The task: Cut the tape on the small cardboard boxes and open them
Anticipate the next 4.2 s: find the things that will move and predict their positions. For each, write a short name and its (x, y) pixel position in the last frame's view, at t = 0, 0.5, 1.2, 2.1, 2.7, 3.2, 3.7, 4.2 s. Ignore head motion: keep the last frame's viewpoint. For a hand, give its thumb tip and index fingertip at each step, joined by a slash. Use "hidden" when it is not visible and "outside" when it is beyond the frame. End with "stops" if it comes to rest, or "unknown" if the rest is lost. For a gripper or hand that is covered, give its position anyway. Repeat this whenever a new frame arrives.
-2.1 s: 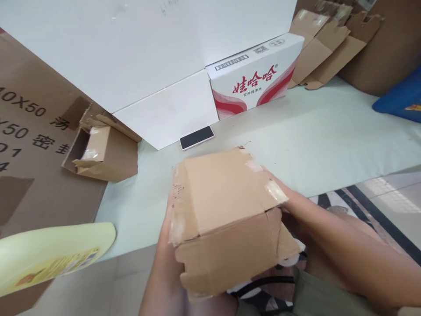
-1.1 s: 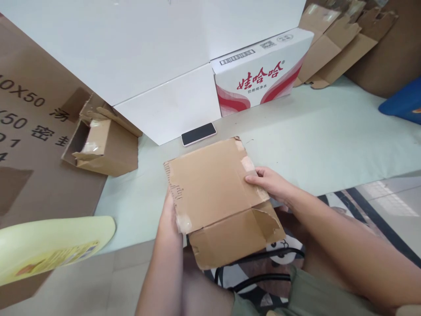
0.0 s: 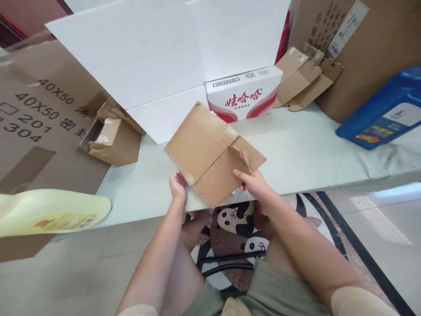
small brown cardboard box with torn tape: (212, 154) (320, 130) (270, 106) stops
small brown cardboard box: (113, 141) (113, 141) (113, 141) hidden (176, 178) (175, 185) (183, 187) (199, 182)
left hand: (173, 170)/(185, 170) (201, 176)/(202, 170) (200, 176)/(200, 171) unknown
right hand: (232, 170)/(236, 172) (315, 165)/(319, 170) (245, 165)/(243, 159) (242, 171)/(242, 164) (204, 212)/(192, 197) (188, 229)/(173, 222) (183, 231)/(186, 220) (195, 215)/(195, 213)

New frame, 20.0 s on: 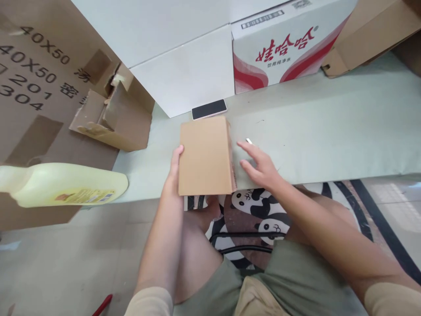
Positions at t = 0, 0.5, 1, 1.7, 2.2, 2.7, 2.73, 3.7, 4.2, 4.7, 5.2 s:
small brown cardboard box: (207, 156) (226, 144) (226, 151) (217, 135) (216, 138) stops
left hand: (180, 145)/(198, 150) (189, 143)/(202, 142) (193, 149)/(196, 150) (181, 146)/(191, 136) (184, 142)/(193, 132) (181, 145)/(189, 136) stops
right hand: (242, 161)/(235, 144) (254, 156)/(247, 145) (252, 153)/(245, 143) (246, 156)/(242, 142) (238, 162)/(238, 147) (245, 163)/(244, 154) (245, 163)/(244, 155) (244, 159)/(240, 157) stops

